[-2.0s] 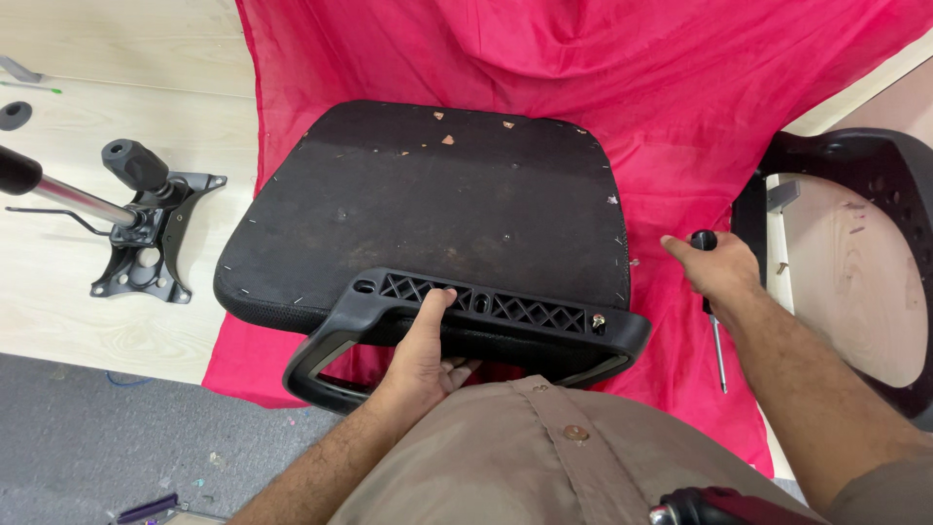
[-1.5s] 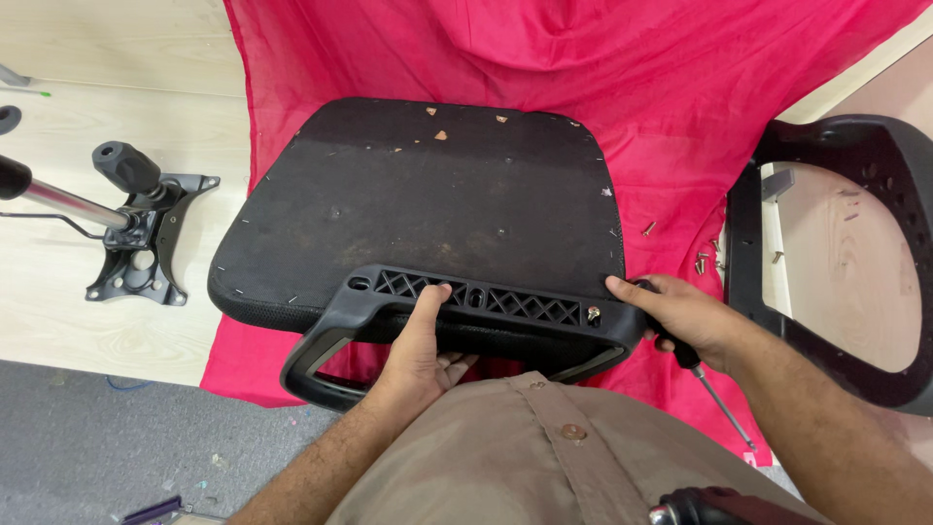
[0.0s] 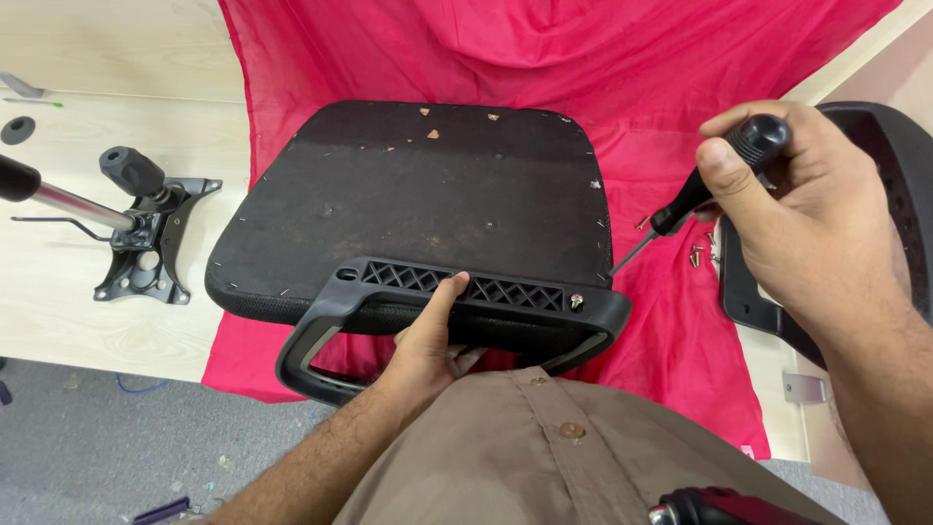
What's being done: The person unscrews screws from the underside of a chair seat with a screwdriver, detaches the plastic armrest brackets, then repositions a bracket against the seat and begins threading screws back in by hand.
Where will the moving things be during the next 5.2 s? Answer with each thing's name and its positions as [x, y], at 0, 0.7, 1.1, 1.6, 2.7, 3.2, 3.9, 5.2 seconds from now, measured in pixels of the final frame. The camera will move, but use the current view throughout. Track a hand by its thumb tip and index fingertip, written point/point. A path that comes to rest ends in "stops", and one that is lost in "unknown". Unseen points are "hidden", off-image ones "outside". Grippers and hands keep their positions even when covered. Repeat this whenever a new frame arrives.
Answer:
black-handled screwdriver: [685, 204] [655, 218] [624, 219] [620, 212] [607, 203] [604, 205] [620, 207] [615, 203]
right hand: [706, 155]/[710, 144] [671, 162]/[677, 148] [640, 193]/[676, 117] [662, 171]/[666, 114] [609, 171]/[654, 92] [623, 167]/[637, 110] [624, 160]/[669, 98] [631, 168]/[673, 99]

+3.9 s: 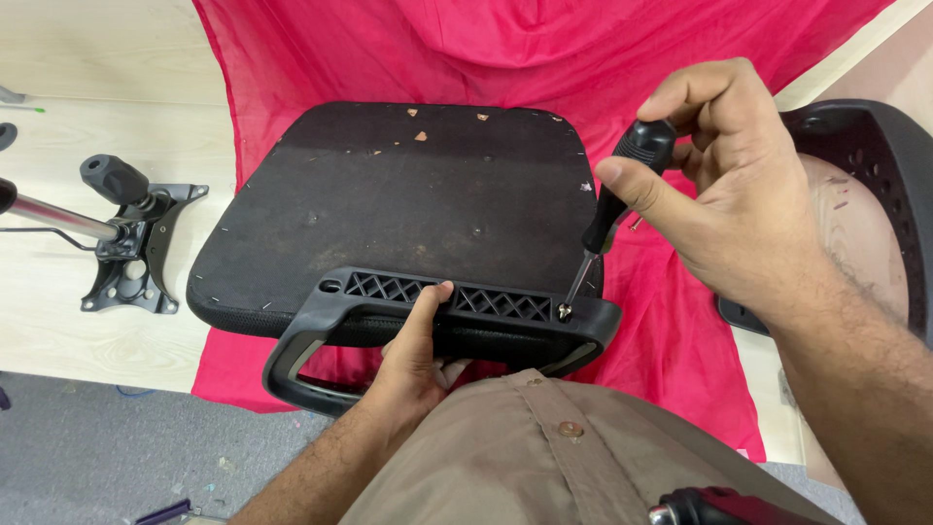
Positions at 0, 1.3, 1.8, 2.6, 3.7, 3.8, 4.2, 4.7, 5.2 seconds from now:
black-handled screwdriver: [606, 219] [600, 211] [607, 215] [610, 201] [637, 228] [656, 223] [701, 302] [630, 328] [610, 337]
silver screw: [564, 311] [564, 310] [563, 309] [562, 306] [598, 243] [623, 239] [641, 241] [634, 204] [634, 204]
right hand: [610, 171]/[654, 109] [617, 179]/[657, 109] [636, 178]/[666, 116] [653, 143]/[662, 76] [612, 247]/[618, 236] [635, 238]/[643, 234] [645, 254]/[665, 246] [610, 291]/[620, 285] [596, 253]/[566, 283]

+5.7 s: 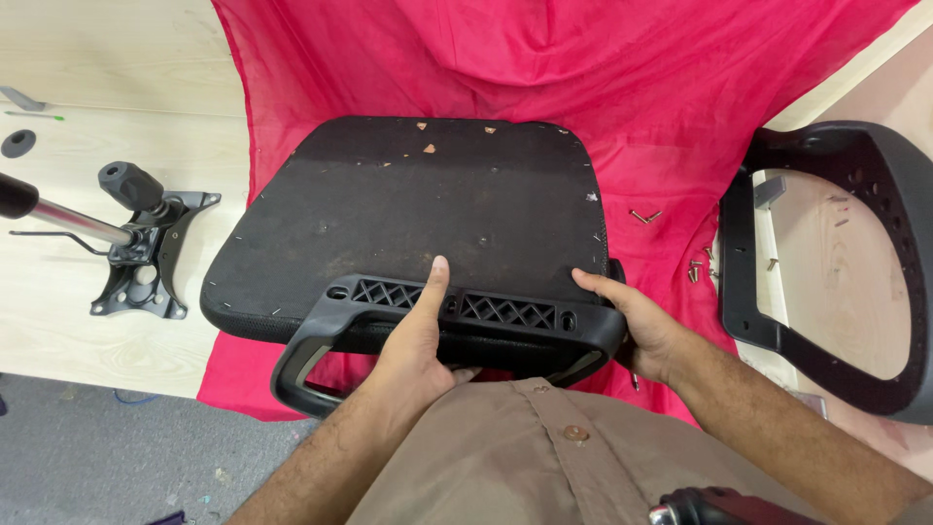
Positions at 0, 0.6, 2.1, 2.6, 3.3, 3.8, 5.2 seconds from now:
black chair seat: [415, 233] [416, 228] [435, 239] [455, 242] [466, 250] [473, 254] [532, 252]
black plastic armrest: [450, 305] [442, 313] outside [104, 218] [217, 237] [229, 235] [192, 227]
left hand: [442, 266]/[454, 301] [447, 286]/[451, 300] outside [166, 209]/[112, 182] [255, 249]/[229, 226] [272, 250]/[238, 227] [399, 191]/[362, 192]
right hand: [579, 272]/[560, 295] [579, 262]/[560, 284] [598, 270]/[578, 279] [613, 275]/[595, 289] [615, 286]/[606, 302] [612, 294]/[609, 318] [691, 258]/[687, 286]

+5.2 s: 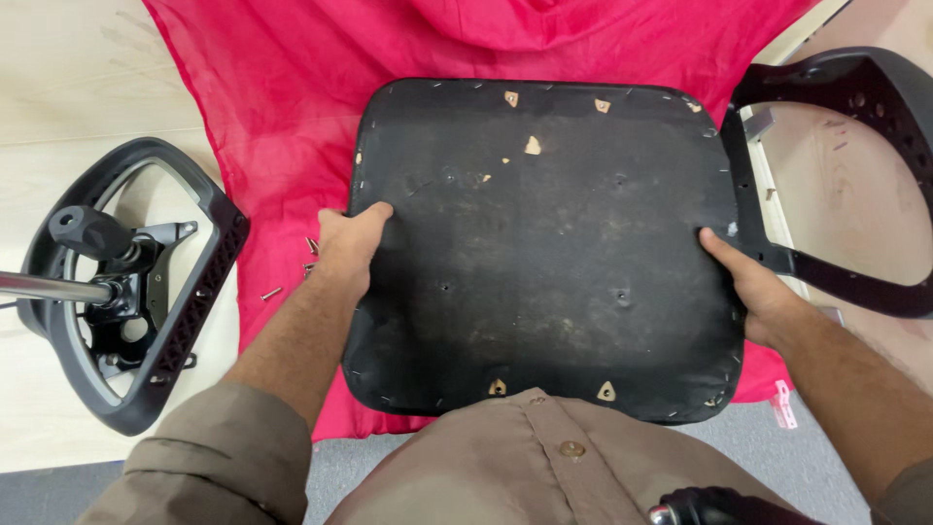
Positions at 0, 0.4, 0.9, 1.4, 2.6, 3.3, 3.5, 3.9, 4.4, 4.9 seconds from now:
black chair seat: [542, 248] [591, 260] [519, 260] [497, 260] [451, 281] [398, 319] [407, 320] [460, 298] [476, 281] [471, 285]
left hand: [389, 207]/[342, 212] [429, 232]/[401, 231] [366, 251]/[340, 251] [343, 252]/[314, 247] [379, 347]/[370, 352] [225, 350]/[239, 336] [227, 318]/[236, 301] [306, 226]/[300, 225] [346, 218]/[348, 218] [342, 222]/[334, 223]
right hand: [704, 232]/[691, 253] [751, 234]/[759, 261] [665, 210]/[655, 242] [645, 211]/[632, 245] [602, 250]/[584, 254] [579, 204]/[554, 231] [596, 257]/[567, 265] [611, 305]/[603, 298] [596, 311]/[592, 305] [589, 314]/[594, 310]

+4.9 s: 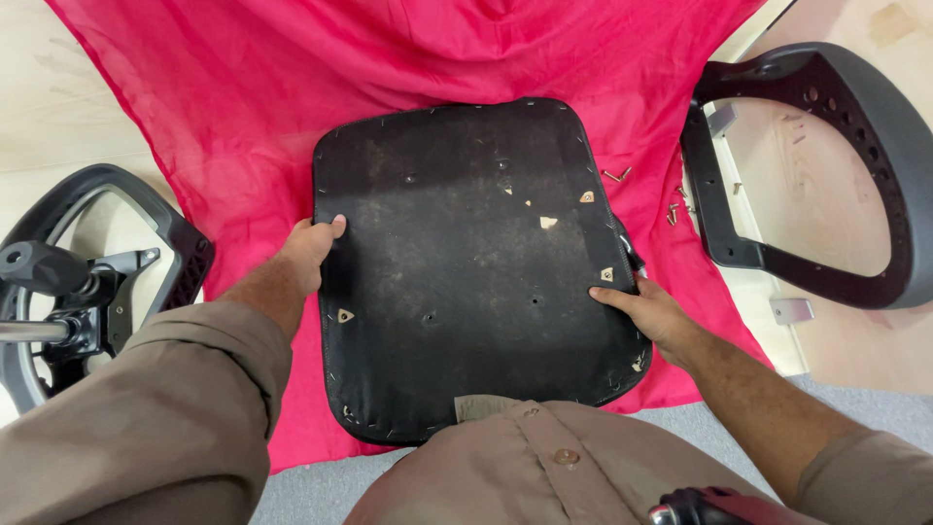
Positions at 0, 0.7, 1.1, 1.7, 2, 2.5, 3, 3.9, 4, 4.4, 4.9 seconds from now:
black chair seat: [474, 270] [461, 275] [481, 292] stops
black plastic armrest: [706, 182] [706, 182] [706, 182] [706, 182] [706, 182] [709, 193] [704, 199] [591, 197] [542, 224] [409, 239] [490, 159]
left hand: [342, 219]/[335, 222] [343, 249]/[315, 223] [412, 343]/[382, 293] [417, 363]/[391, 308] [421, 364]/[395, 308] [423, 367]/[396, 309] [421, 365]/[394, 309] [425, 344]/[399, 307] [449, 312]/[429, 289] [456, 240]/[439, 241] [517, 186]/[508, 169]
right hand: [594, 292]/[600, 288] [594, 286]/[622, 255] [590, 344]/[589, 293] [652, 262]/[679, 222] [840, 189]/[882, 171] [830, 170]/[857, 178] [829, 175]/[876, 168] [834, 193]/[851, 151] [803, 203]/[829, 143] [637, 216]/[625, 211] [563, 263]/[549, 258]

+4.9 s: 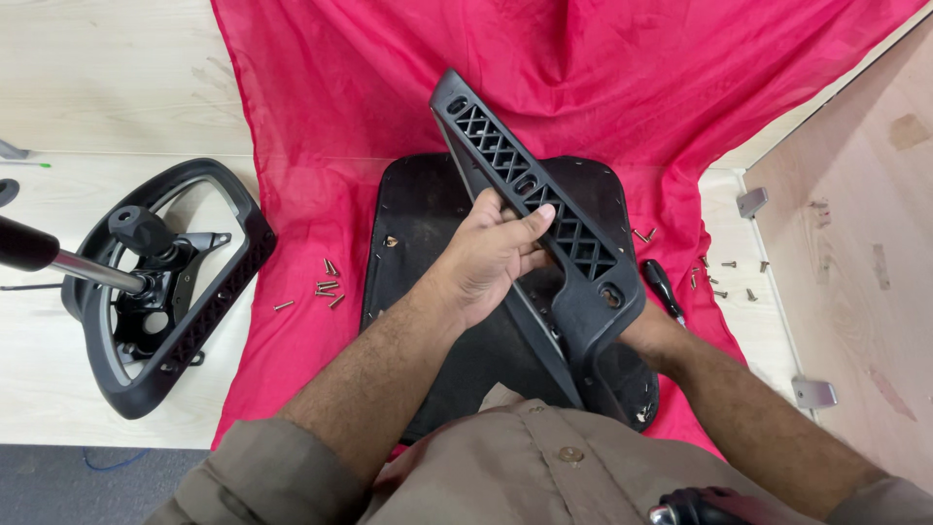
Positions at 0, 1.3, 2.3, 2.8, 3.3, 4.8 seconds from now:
black chair seat: [503, 299] [503, 299] [503, 299] [503, 299] [503, 299] [501, 258]
black plastic armrest: [526, 187] [551, 210] [459, 275] [513, 253] [694, 245] [736, 256]
left hand: [546, 207]/[541, 195] [530, 230]/[545, 169] [493, 289]/[452, 279] [524, 218]/[509, 242] [595, 226]/[589, 240] [635, 351]/[644, 329]
right hand: [580, 294]/[569, 291] [631, 239]/[597, 246] [647, 236]/[645, 224] [537, 295]/[520, 300] [677, 294]/[671, 275] [717, 353]/[719, 301]

